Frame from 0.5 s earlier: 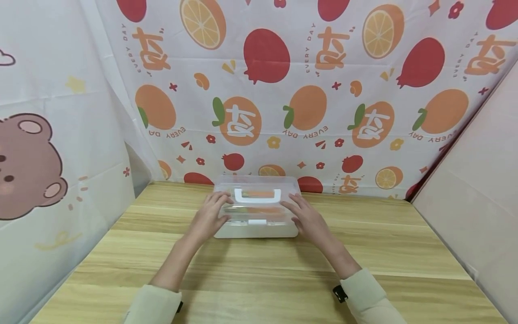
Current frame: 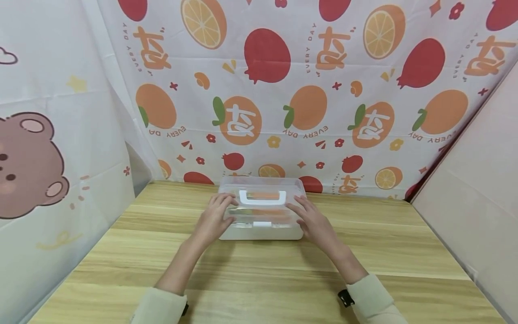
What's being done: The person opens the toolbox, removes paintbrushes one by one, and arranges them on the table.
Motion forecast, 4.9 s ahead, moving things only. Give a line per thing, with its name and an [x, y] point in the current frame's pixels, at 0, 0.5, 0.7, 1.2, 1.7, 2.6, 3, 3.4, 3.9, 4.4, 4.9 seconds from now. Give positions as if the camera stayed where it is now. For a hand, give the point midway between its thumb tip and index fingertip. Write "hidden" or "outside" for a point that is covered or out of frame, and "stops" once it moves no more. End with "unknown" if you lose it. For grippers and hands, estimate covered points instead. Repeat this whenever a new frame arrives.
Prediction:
white plastic toolbox with clear lid: [262, 209] [267, 208] [269, 210] [273, 213] [276, 217] [282, 222] [281, 220] [281, 217] [281, 224] stops
left hand: [222, 213] [228, 213] [230, 215] [233, 219] [236, 221] [241, 227] [241, 225] [242, 221] [242, 228] stops

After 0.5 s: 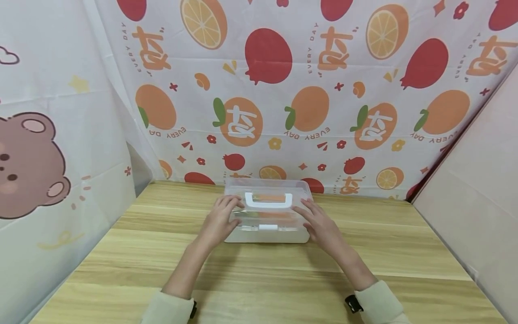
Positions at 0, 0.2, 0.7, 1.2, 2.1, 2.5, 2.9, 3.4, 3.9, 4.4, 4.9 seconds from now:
white plastic toolbox with clear lid: [268, 211] [270, 213] [274, 216] [277, 219] [283, 225] [283, 223] [283, 220] [283, 227] stops
left hand: [228, 216] [230, 218] [234, 222] [237, 224] [242, 230] [242, 228] [242, 224] [243, 232] stops

